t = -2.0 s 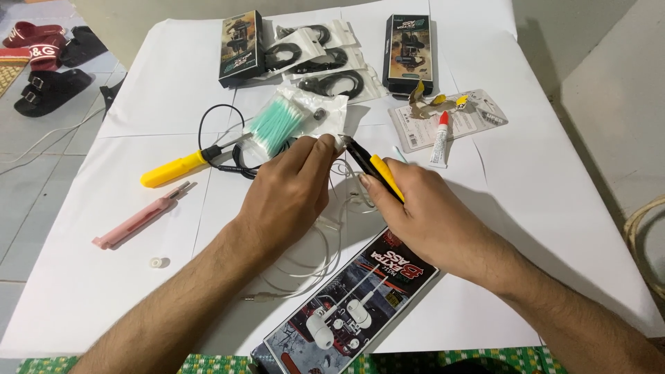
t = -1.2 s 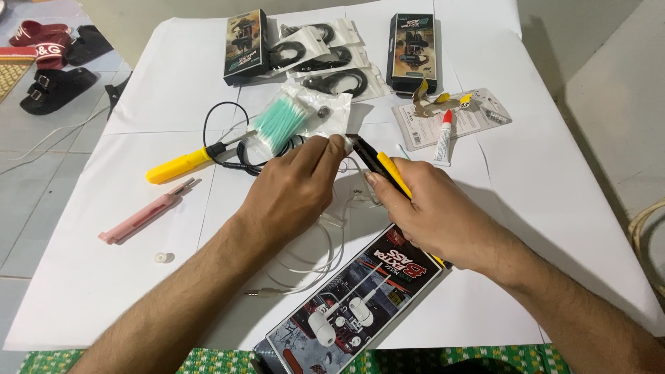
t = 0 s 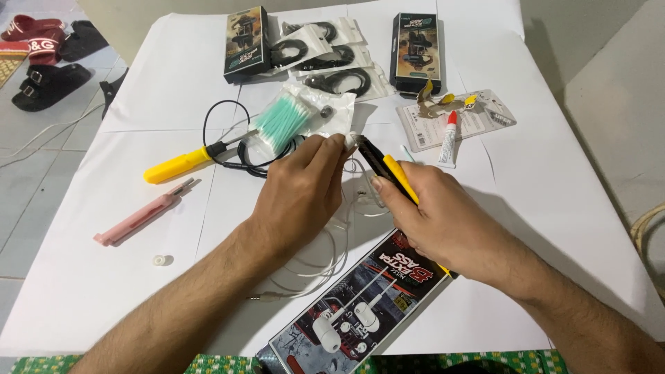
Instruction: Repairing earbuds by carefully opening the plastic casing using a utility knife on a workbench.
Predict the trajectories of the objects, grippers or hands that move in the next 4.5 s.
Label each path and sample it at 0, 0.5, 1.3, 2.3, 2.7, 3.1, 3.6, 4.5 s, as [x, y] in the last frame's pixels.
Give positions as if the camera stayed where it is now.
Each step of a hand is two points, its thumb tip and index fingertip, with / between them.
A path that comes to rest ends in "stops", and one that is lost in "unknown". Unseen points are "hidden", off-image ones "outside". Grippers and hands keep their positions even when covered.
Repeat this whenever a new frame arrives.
yellow and black utility knife: [401, 184] [403, 185] [404, 186] [400, 186] [402, 189] [407, 191] [411, 194] [410, 181]
white wired earbuds: [351, 140] [353, 146] [356, 149] [352, 144] [354, 146] [356, 152] [360, 159] [358, 144]
left hand: [345, 151]/[343, 147] [329, 155]/[343, 140] [342, 159]/[347, 147] [347, 151]/[340, 161] [345, 154]/[345, 154] [345, 160]/[345, 148] [344, 163]/[349, 150] [354, 155]/[348, 147]
right hand: [375, 181]/[392, 207] [378, 183]/[401, 208] [377, 184]/[402, 206] [378, 183]/[397, 209] [380, 184]/[401, 208] [380, 188]/[405, 209] [383, 191]/[406, 211] [379, 177]/[405, 207]

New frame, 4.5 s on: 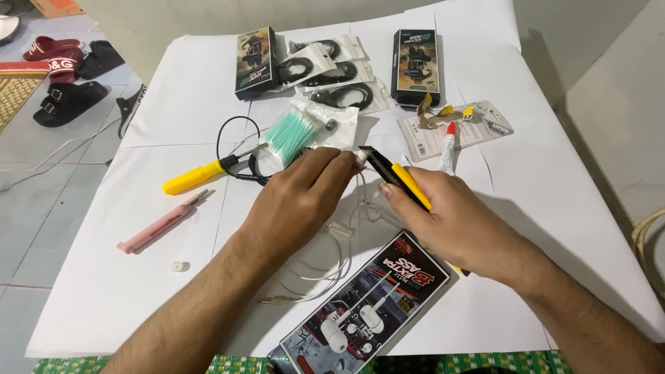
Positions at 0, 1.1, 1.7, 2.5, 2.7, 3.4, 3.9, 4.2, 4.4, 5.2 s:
left hand: [357, 167]/[351, 160] [345, 162]/[343, 153] [346, 162]/[345, 155] [350, 165]/[350, 157] [354, 165]/[352, 159] [351, 165]/[355, 149] [344, 158]/[350, 150] [342, 157]/[348, 149] [341, 158]/[349, 149] [345, 163]/[348, 150]

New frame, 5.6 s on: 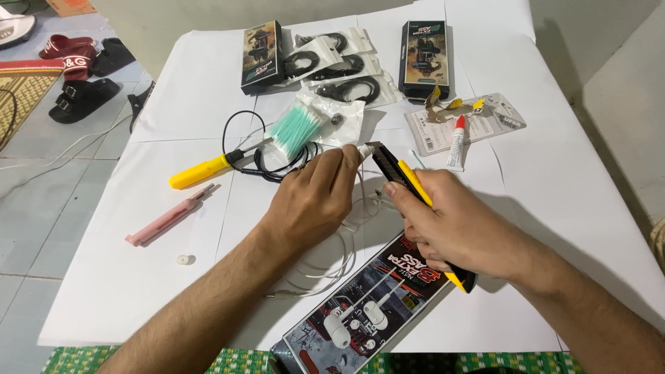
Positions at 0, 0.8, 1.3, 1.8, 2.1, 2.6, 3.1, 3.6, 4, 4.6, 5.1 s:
yellow and black utility knife: [414, 191] [417, 195] [412, 192] [411, 192] [413, 193] [421, 196] [422, 199] [421, 194] [417, 194] [425, 199] [432, 202]
white wired earbuds: [365, 152] [369, 158] [365, 152] [364, 151] [364, 152] [369, 156] [372, 161] [369, 152] [367, 150] [371, 158] [376, 167]
left hand: [349, 157]/[350, 144] [349, 164]/[358, 153] [355, 161]/[355, 152] [361, 160]/[361, 161] [358, 161]/[358, 158] [357, 163]/[360, 151] [346, 171]/[363, 156] [362, 160]/[360, 154] [362, 160]/[360, 162] [347, 163]/[358, 152] [355, 172]/[364, 162]
right hand: [384, 189]/[406, 212] [384, 190]/[414, 211] [382, 190]/[404, 211] [384, 187]/[409, 209] [384, 190]/[407, 213] [388, 191]/[414, 214] [389, 192]/[419, 215] [387, 189]/[412, 212] [386, 190]/[409, 213] [393, 199]/[426, 217] [397, 203]/[431, 225]

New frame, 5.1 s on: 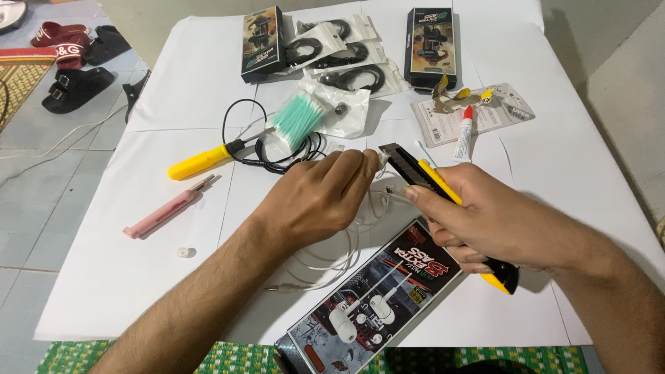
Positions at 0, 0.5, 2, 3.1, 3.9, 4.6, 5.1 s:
yellow and black utility knife: [439, 194] [430, 191] [433, 191] [433, 183] [450, 156] [441, 163] [443, 157]
white wired earbuds: [381, 158] [376, 150] [377, 151] [377, 147] [391, 166] [394, 180] [392, 172]
left hand: [360, 163]/[369, 153] [354, 157]/[363, 152] [367, 164]/[366, 153] [373, 153]/[368, 147] [377, 176]/[377, 164] [388, 191]/[389, 174] [388, 187]/[386, 171]
right hand: [403, 195]/[437, 218] [396, 188]/[427, 210] [401, 190]/[432, 211] [400, 185]/[428, 202] [409, 171]/[399, 165] [402, 173]/[411, 188] [404, 165]/[407, 174]

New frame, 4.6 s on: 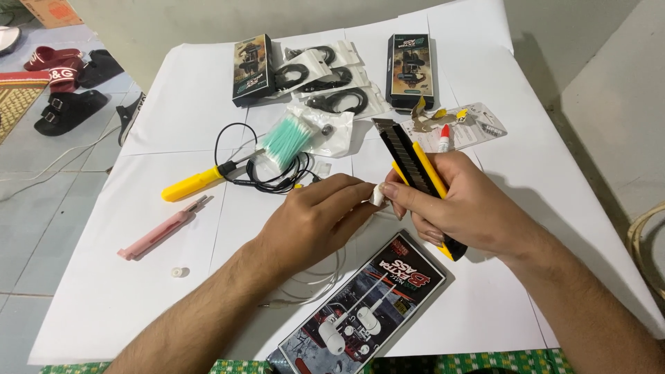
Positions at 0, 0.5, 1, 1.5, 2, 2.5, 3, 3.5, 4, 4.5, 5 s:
yellow and black utility knife: [420, 179] [421, 173] [423, 183] [415, 190] [415, 190] [408, 195] stops
white wired earbuds: [378, 195] [375, 188] [357, 163] [349, 157] [349, 157] [351, 160] [356, 165] [355, 164] [349, 159] stops
left hand: [373, 206]/[373, 190] [372, 202]/[370, 187] [360, 180]/[360, 171] [348, 173]/[350, 167] [349, 175]/[349, 168] [351, 178]/[346, 160] [349, 174]/[348, 158] [350, 172]/[350, 165] [345, 171]/[342, 158] stops
right hand: [385, 189]/[394, 202] [386, 181]/[390, 189] [388, 183]/[399, 192] [381, 193]/[402, 200] [382, 192]/[409, 203] [379, 195]/[408, 215] [381, 196]/[407, 217] [380, 196]/[403, 219] [377, 197]/[405, 220] [378, 195]/[404, 217] [375, 196]/[408, 221]

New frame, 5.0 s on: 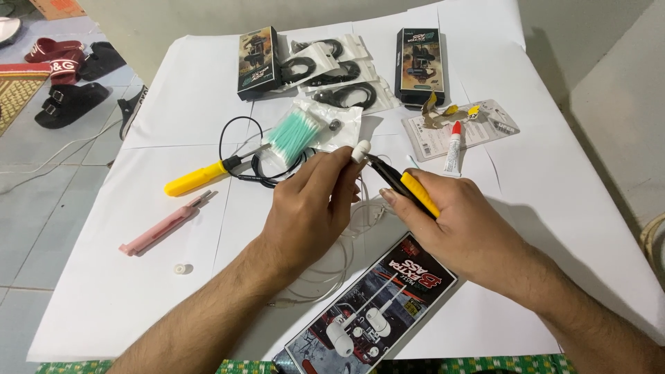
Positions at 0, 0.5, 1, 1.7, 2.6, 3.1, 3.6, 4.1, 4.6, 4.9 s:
white wired earbuds: [361, 152] [361, 152] [362, 152] [365, 157] [369, 161] [370, 163] [367, 159] [369, 161] [372, 165] [374, 168]
left hand: [355, 167]/[353, 152] [358, 168]/[355, 153] [359, 168]/[356, 154] [363, 173]/[356, 157] [360, 173]/[361, 158] [362, 170]/[361, 161] [361, 167]/[359, 163] [358, 174]/[359, 160] [362, 177]/[363, 158] [362, 179]/[362, 161]
right hand: [385, 194]/[419, 221] [386, 195]/[417, 219] [387, 195]/[418, 219] [389, 197]/[415, 221] [392, 201]/[421, 225] [391, 198]/[418, 223] [392, 198]/[420, 222] [392, 200]/[423, 224] [396, 204]/[429, 226] [397, 206]/[430, 225]

